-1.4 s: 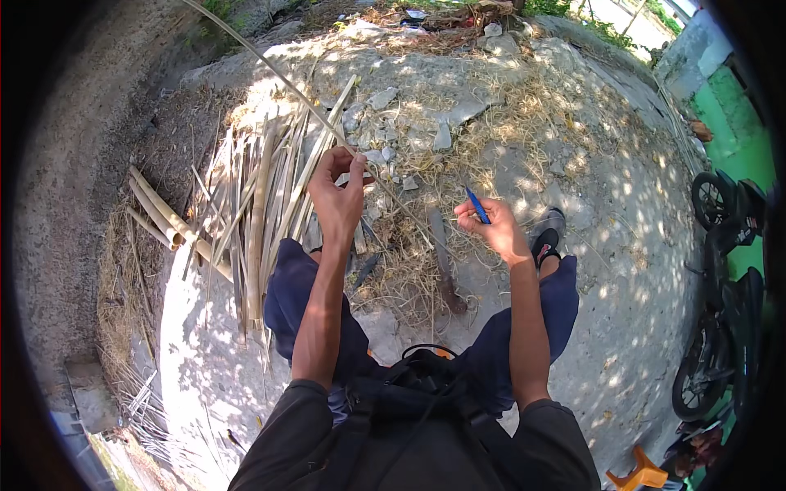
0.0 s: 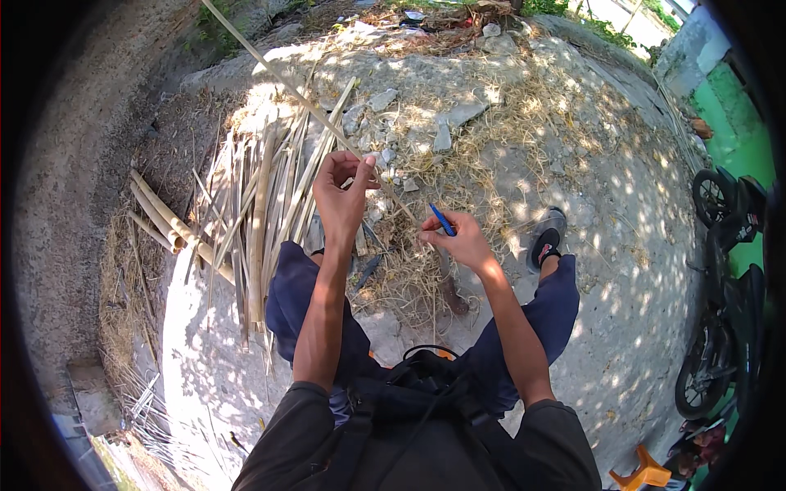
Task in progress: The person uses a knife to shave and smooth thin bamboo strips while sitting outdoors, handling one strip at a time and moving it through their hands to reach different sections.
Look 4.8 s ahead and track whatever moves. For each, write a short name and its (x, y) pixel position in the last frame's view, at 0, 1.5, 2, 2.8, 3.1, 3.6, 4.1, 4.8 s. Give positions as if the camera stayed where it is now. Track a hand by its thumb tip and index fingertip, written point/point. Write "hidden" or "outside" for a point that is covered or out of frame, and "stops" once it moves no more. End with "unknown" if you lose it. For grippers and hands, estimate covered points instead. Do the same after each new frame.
thin bamboo strip: (341, 139) (371, 198) (351, 207) (369, 222) (368, 220) (333, 230) (358, 232) (371, 222)
blue-handled knife: (441, 218) (484, 197) (503, 190) (445, 202) (466, 190) (492, 194) (503, 191) (449, 204)
left hand: (370, 159)/(361, 159) (432, 223)/(424, 215) (400, 198)/(398, 193) (409, 201)/(411, 201) (401, 201)/(403, 200) (383, 206)/(380, 206) (425, 211)/(415, 201) (419, 198)/(417, 195)
right hand: (422, 237)/(425, 230) (460, 201)/(465, 195) (480, 186)/(492, 174) (440, 207)/(443, 202) (464, 192)/(466, 195) (479, 191)/(483, 189) (470, 193)/(476, 186) (443, 206)/(449, 204)

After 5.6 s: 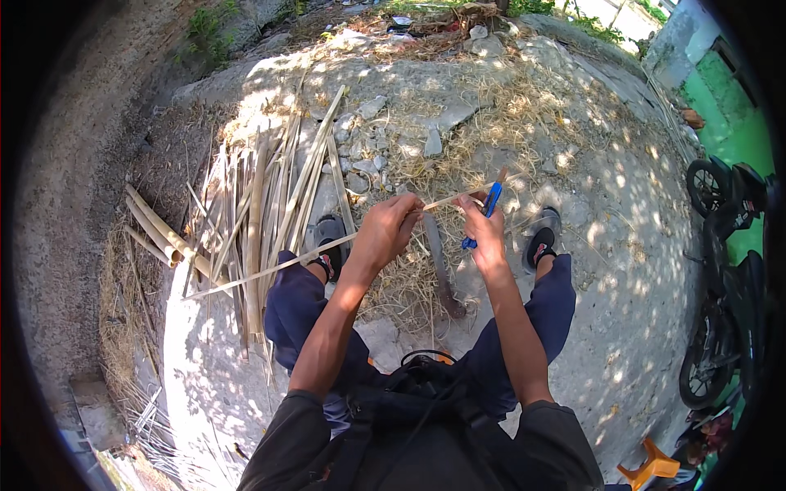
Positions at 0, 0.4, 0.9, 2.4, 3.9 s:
thin bamboo strip: (356, 236) (356, 229) (367, 221) (359, 211) (373, 229)
blue-handled knife: (493, 200) (498, 198) (515, 194) (500, 202) (440, 209)
left hand: (422, 216)/(420, 206) (412, 210)/(411, 202) (404, 202)/(400, 197) (403, 216)/(402, 199) (414, 211)/(414, 207)
right hand: (466, 196)/(466, 197) (475, 193)/(469, 197) (489, 192)/(500, 182) (476, 206)/(481, 199) (435, 214)/(443, 211)

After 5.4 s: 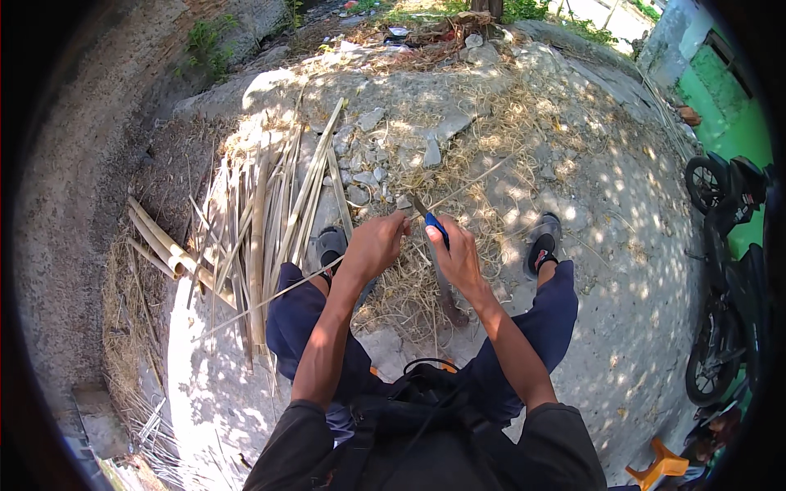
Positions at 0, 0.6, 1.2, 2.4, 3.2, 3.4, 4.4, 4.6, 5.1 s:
thin bamboo strip: (375, 239) (373, 239) (354, 250) (339, 213) (475, 153) (479, 151) (487, 150) (460, 155) (474, 154)
blue-handled knife: (432, 222) (435, 218) (483, 193) (457, 239) (484, 195) (488, 196) (494, 191) (462, 206) (464, 207)
left hand: (400, 227)/(403, 228) (409, 224)/(407, 220) (393, 237)/(395, 232) (386, 233)/(391, 233) (446, 264)/(448, 253) (446, 265)/(449, 257) (445, 233)/(454, 251) (434, 226)/(441, 245) (430, 237)/(428, 261)
right hand: (430, 228)/(435, 225) (432, 223)/(437, 222) (481, 199)/(482, 207) (443, 253)/(443, 247) (463, 195)/(457, 195) (466, 195)/(460, 194) (482, 192)/(475, 185) (462, 209)/(461, 201) (461, 213)/(465, 206)

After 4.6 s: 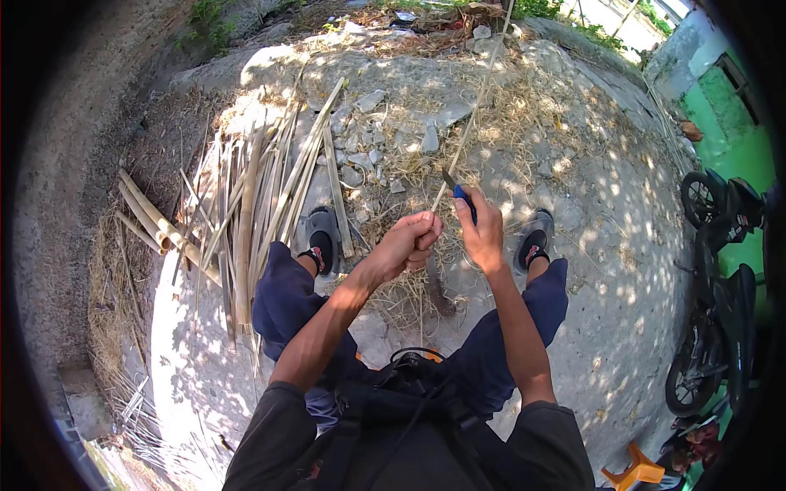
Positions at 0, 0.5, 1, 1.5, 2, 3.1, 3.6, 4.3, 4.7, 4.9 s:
thin bamboo strip: (463, 142) (477, 143) (492, 157) (493, 164) (480, 155) (461, 187) (449, 193) (418, 190) (465, 204) (480, 195)
blue-handled knife: (461, 194) (463, 196) (510, 167) (517, 177) (483, 180) (463, 208) (470, 195) (486, 181) (508, 183) (523, 181)
left hand: (430, 213)/(436, 233) (426, 224)/(422, 248) (401, 248)/(393, 270) (396, 253)/(388, 271) (411, 233)/(405, 222) (434, 226)/(446, 237) (420, 230)/(431, 242) (406, 230)/(419, 227) (431, 236)/(432, 234) (427, 241)/(424, 247)
right hand: (460, 198)/(459, 190) (459, 202)/(463, 194) (509, 168)/(514, 167) (494, 168)/(488, 166) (450, 183)/(449, 179) (456, 213)/(462, 207) (461, 197)/(472, 194) (475, 183)/(469, 185) (479, 185)/(478, 179) (499, 176)/(498, 172)

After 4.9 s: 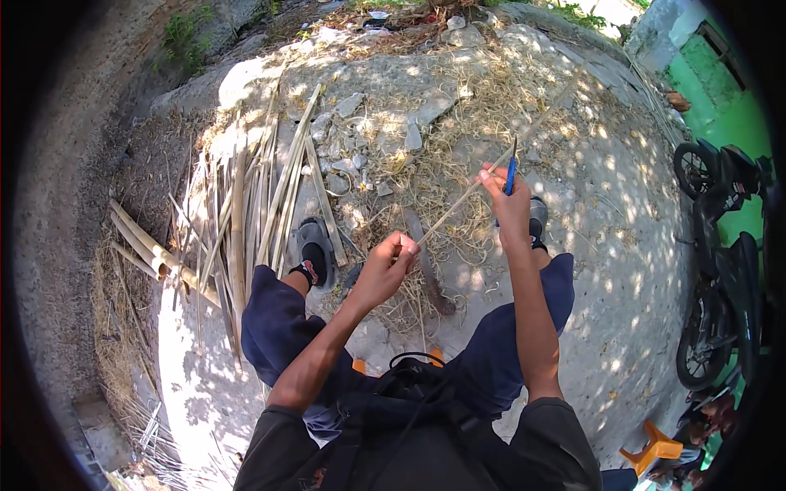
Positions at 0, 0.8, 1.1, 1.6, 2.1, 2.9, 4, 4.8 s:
thin bamboo strip: (467, 194) (436, 172) (439, 179) (429, 179) (434, 177) (440, 201) (418, 186) (286, 223)
blue-handled knife: (511, 174) (429, 213) (458, 190) (435, 209) (442, 199) (483, 160) (486, 176) (507, 282)
left hand: (416, 247)/(414, 253) (403, 229)/(409, 236) (405, 231)/(410, 239) (402, 232)/(409, 243) (404, 232)/(409, 244) (396, 261)/(396, 268) (376, 247)/(371, 249) (259, 305)/(253, 300)
right hand: (485, 172)/(484, 168) (428, 220)/(434, 212) (453, 194)/(459, 189) (434, 213)/(441, 208) (440, 204)/(446, 200) (483, 163)/(488, 163) (486, 166)/(477, 179) (494, 288)/(486, 285)

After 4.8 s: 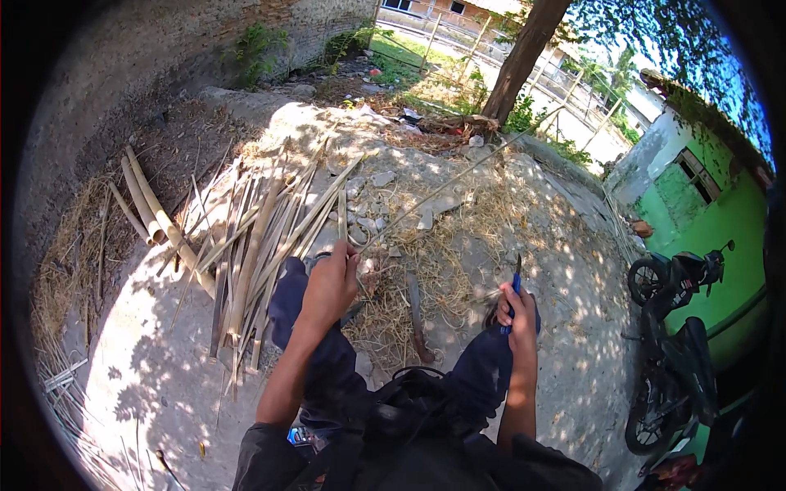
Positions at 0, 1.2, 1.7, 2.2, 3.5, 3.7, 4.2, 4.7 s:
thin bamboo strip: (415, 207) (307, 168) (319, 185) (299, 174) (304, 176) (321, 172) (458, 249) (468, 273)
blue-handled knife: (516, 285) (429, 264) (420, 238) (453, 278) (494, 296) (488, 297) (484, 294) (470, 297)
left hand: (355, 259)/(349, 255) (311, 253)/(277, 253) (314, 258)/(303, 245) (294, 247)/(285, 242) (294, 243)/(278, 233) (300, 221)/(285, 224) (403, 310)/(396, 321) (410, 335)/(401, 341)
right hand: (509, 287)/(502, 289) (420, 272)/(431, 274) (417, 238)/(425, 238) (441, 277)/(442, 279) (483, 293)/(480, 289) (476, 295)/(473, 290) (467, 292)/(462, 283) (444, 299)/(447, 296)

